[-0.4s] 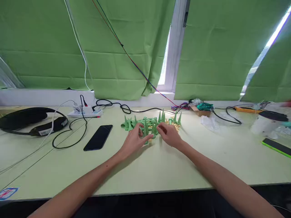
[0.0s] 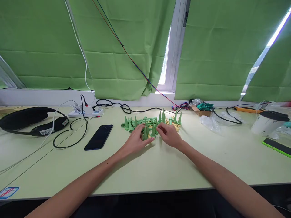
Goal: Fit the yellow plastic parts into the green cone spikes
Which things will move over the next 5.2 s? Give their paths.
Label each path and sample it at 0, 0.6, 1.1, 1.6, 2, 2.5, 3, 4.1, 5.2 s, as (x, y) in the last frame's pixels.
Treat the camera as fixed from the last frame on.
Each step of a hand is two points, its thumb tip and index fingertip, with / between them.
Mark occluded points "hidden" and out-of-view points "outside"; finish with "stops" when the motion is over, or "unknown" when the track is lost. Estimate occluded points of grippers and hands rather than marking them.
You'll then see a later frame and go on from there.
green cone spike: (145, 133) (145, 132) hidden hidden hidden (151, 138) (152, 137) (152, 137) (152, 140)
left hand: (153, 138)/(148, 127) (152, 134)/(148, 122) (150, 135)/(151, 130) (154, 141)/(156, 140) (152, 140)/(154, 138) (153, 141)/(156, 139) (154, 141)/(157, 135) (154, 142)/(155, 137) (163, 157)/(168, 153)
right hand: (158, 128)/(159, 132) (157, 129)/(159, 133) (157, 129)/(159, 132) (159, 125)/(163, 133) (161, 123)/(162, 131) (166, 121)/(171, 128) (169, 130)/(173, 133) (170, 137)/(173, 139) (163, 142)/(168, 142)

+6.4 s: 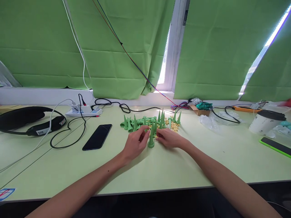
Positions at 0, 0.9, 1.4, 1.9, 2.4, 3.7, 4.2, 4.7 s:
green cone spike: (151, 140) (152, 135) (153, 134) (152, 134) (152, 135) (152, 137) stops
small yellow plastic part: (150, 128) (147, 134) (146, 137) (144, 134) stops
left hand: (149, 132)/(150, 131) (153, 139)/(147, 144) (152, 135)/(145, 141) (150, 131)/(145, 138) (150, 131)/(144, 139) (152, 134)/(144, 141) (151, 134)/(143, 141) (150, 132)/(142, 140)
right hand: (158, 139)/(161, 139) (156, 140)/(161, 142) (156, 135)/(160, 139) (155, 130)/(160, 136) (155, 131)/(159, 137) (154, 133)/(160, 139) (154, 133)/(159, 139) (152, 135)/(153, 135)

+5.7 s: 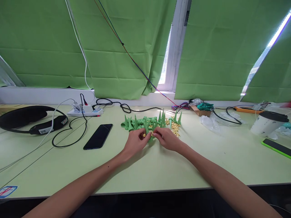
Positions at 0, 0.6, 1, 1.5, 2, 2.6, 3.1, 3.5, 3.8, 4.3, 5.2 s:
left hand: (151, 133)/(143, 140) (151, 133)/(142, 141) (150, 133)/(142, 140) (151, 133)/(143, 140) (152, 133)/(144, 141) (152, 134)/(147, 137) (149, 126)/(148, 137) (154, 131)/(149, 139) (155, 134)/(148, 139) (156, 138)/(149, 138) (153, 131)/(150, 139)
right hand: (154, 134)/(157, 138) (153, 132)/(160, 139) (153, 134)/(154, 136) (154, 133)/(158, 138) (154, 132)/(159, 138) (156, 129)/(160, 135) (157, 128)/(157, 132) (156, 129)/(157, 134) (157, 129)/(159, 134) (156, 129)/(162, 135) (157, 128)/(162, 135)

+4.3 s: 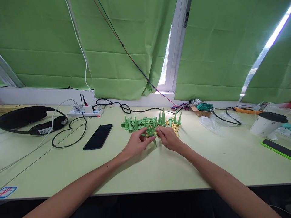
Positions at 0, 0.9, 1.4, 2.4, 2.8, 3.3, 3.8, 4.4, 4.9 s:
left hand: (155, 138)/(149, 138) (153, 131)/(150, 139) (152, 129)/(149, 139) (154, 135)/(147, 140) (152, 132)/(150, 133) (153, 131)/(151, 140) (155, 137)/(153, 136) (153, 131)/(150, 139) (153, 132)/(147, 140)

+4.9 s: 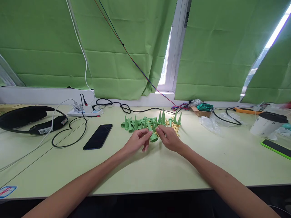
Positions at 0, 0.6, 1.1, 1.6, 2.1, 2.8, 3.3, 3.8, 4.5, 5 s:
left hand: (153, 132)/(147, 140) (154, 137)/(147, 142) (154, 136)/(148, 141) (155, 135)/(150, 140) (155, 137)/(149, 141) (154, 135)/(149, 140) (155, 139)/(148, 140) (154, 138)/(151, 139) (153, 133)/(151, 135) (154, 133)/(150, 138)
right hand: (157, 129)/(163, 136) (156, 129)/(163, 137) (156, 128)/(162, 137) (155, 131)/(163, 137) stops

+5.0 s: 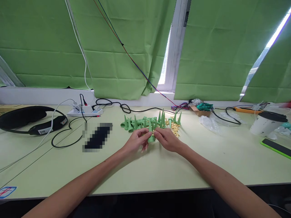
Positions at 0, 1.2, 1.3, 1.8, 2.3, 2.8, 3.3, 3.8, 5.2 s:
left hand: (154, 132)/(150, 137) (153, 140)/(151, 143) (153, 139)/(152, 142) (153, 140)/(154, 132) (152, 140)/(155, 128) (153, 140)/(155, 128) (152, 136)/(156, 130) (152, 136)/(156, 132) (150, 134)/(151, 132)
right hand: (154, 132)/(161, 139) (154, 131)/(161, 138) (154, 131)/(161, 138) (153, 131)/(161, 137) (153, 132)/(155, 137) (153, 132)/(154, 136) (152, 132)/(154, 137) (152, 132)/(155, 138) (154, 130)/(157, 134)

